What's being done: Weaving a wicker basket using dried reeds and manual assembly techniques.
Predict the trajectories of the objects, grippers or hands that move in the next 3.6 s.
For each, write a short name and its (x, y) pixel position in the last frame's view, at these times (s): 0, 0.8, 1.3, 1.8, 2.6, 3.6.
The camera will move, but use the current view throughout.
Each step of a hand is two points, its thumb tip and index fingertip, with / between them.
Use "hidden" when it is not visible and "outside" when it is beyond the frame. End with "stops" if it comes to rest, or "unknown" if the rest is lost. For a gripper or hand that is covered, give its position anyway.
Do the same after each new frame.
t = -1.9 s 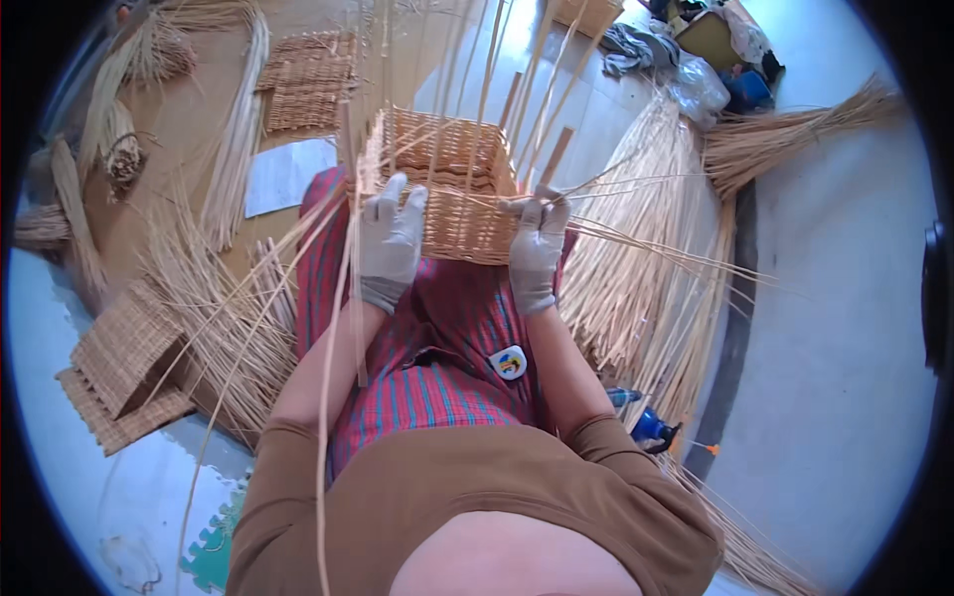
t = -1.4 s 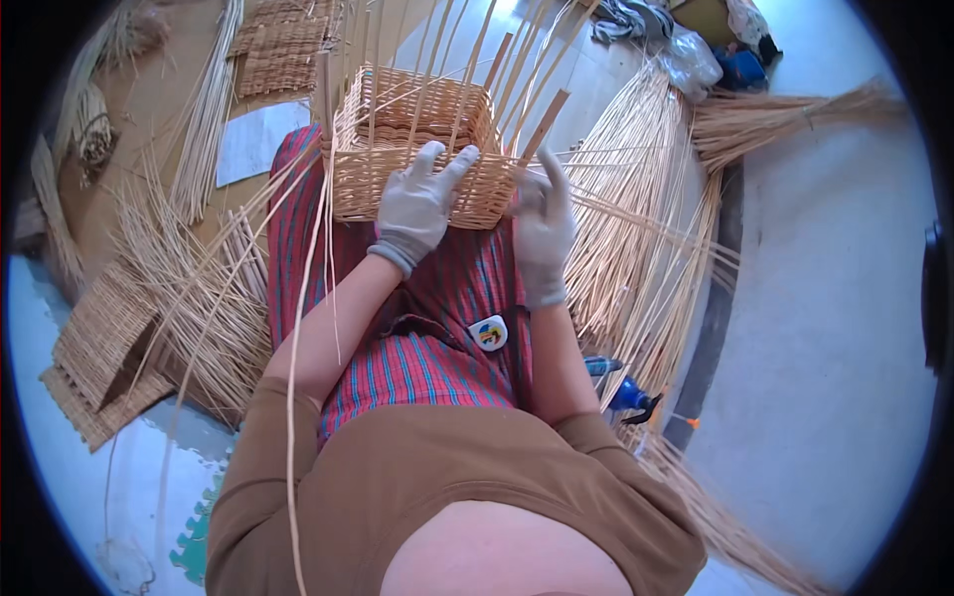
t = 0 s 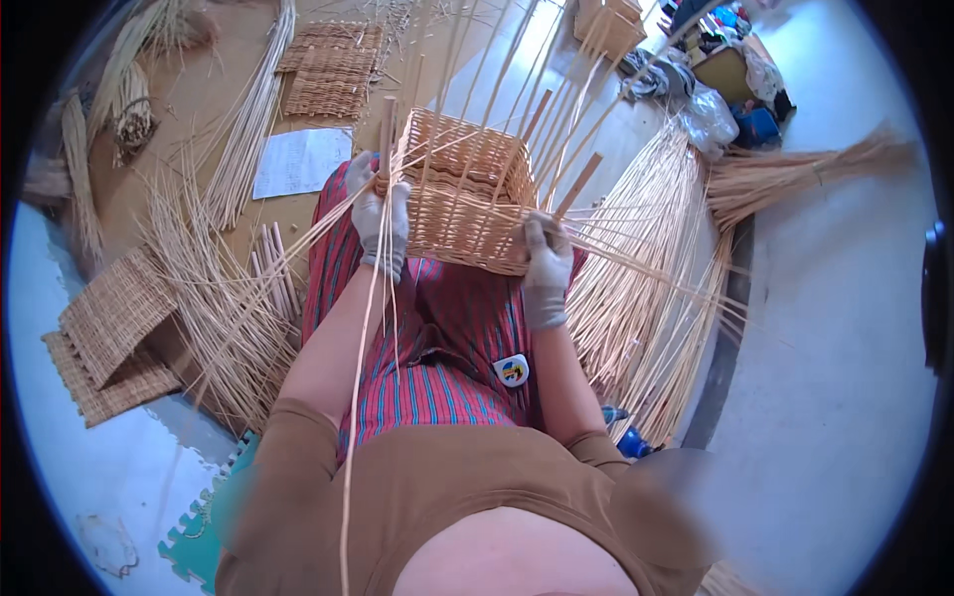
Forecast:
left hand: (398, 183)/(371, 160) (465, 183)/(451, 198) (494, 237)/(518, 197) (508, 214)/(515, 199) (379, 226)/(366, 192) (384, 222)/(372, 187)
right hand: (530, 218)/(528, 209) (533, 137)/(557, 111) (617, 163)/(644, 136) (565, 188)/(600, 163) (445, 180)/(459, 150) (466, 157)/(459, 140)

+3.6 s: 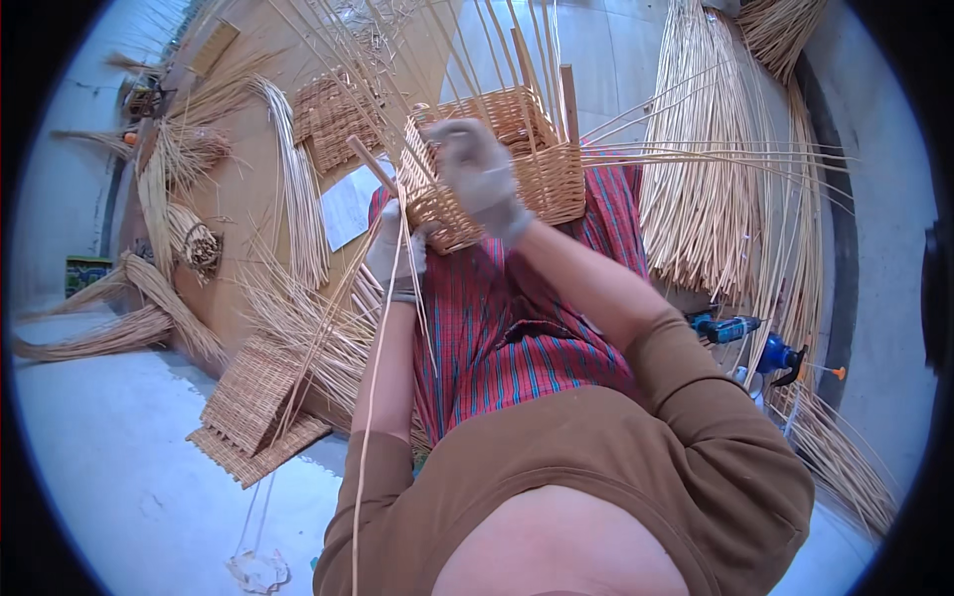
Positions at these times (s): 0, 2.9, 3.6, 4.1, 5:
partly woven wicker basket: (492, 167) (471, 167) (474, 168) (484, 166) (471, 167)
left hand: (431, 224)/(403, 202) (472, 210)/(448, 201) (536, 183)/(551, 144) (405, 212)/(392, 198) (460, 219)/(441, 173)
right hand: (446, 141)/(435, 129) (521, 155)/(515, 133) (575, 121)/(592, 74) (411, 298)/(384, 288) (503, 171)/(499, 149)

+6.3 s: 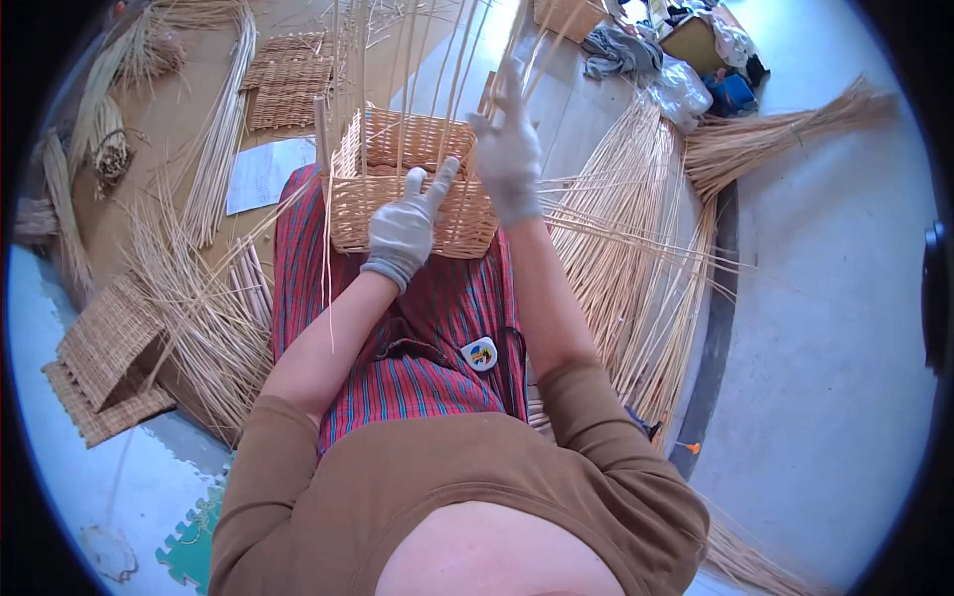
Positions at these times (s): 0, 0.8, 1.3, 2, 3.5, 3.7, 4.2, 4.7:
left hand: (433, 214)/(448, 162) (318, 217)/(322, 203) (360, 181)/(352, 172) (402, 219)/(415, 165) (347, 207)/(330, 179) (349, 207)/(330, 182) (386, 227)/(378, 165) (451, 215)/(465, 176)
right hand: (482, 113)/(512, 71) (314, 268)/(303, 247) (374, 130)/(374, 86) (441, 141)/(445, 96) (405, 154)/(404, 129) (477, 166)/(456, 157) (424, 88)/(417, 44) (491, 130)/(495, 95)

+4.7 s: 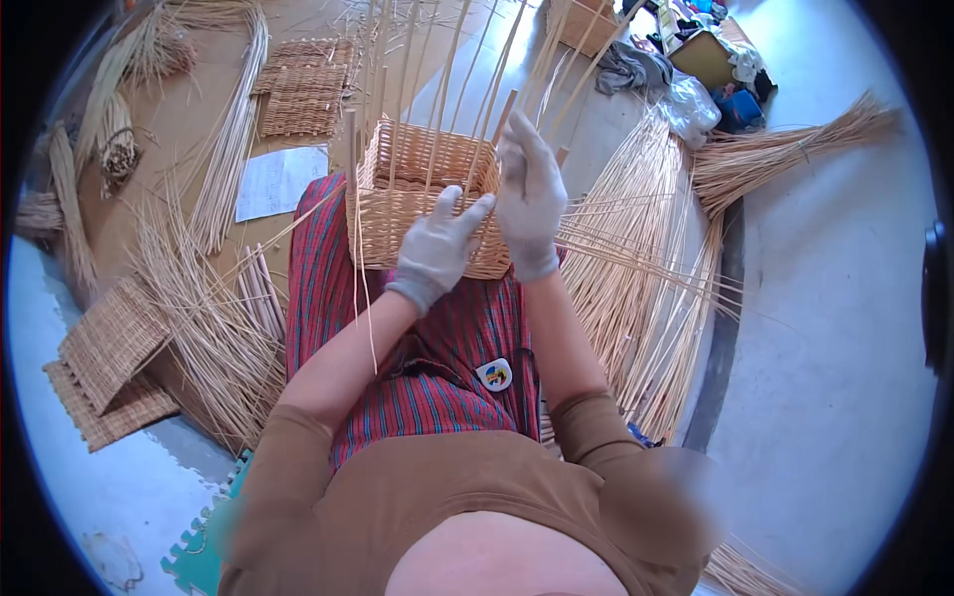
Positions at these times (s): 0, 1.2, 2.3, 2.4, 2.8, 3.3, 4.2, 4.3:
left hand: (469, 235)/(485, 197) (346, 193)/(359, 185) (417, 221)/(406, 197) (443, 225)/(446, 173) (389, 225)/(390, 199) (382, 207)/(348, 180) (355, 179)/(354, 175) (355, 174)/(354, 172)
right hand: (514, 155)/(520, 119) (322, 255)/(312, 233) (493, 190)/(486, 181) (487, 160)/(484, 143) (467, 271)/(465, 246) (411, 271)/(414, 258) (343, 165)/(327, 152) (352, 128)/(341, 115)

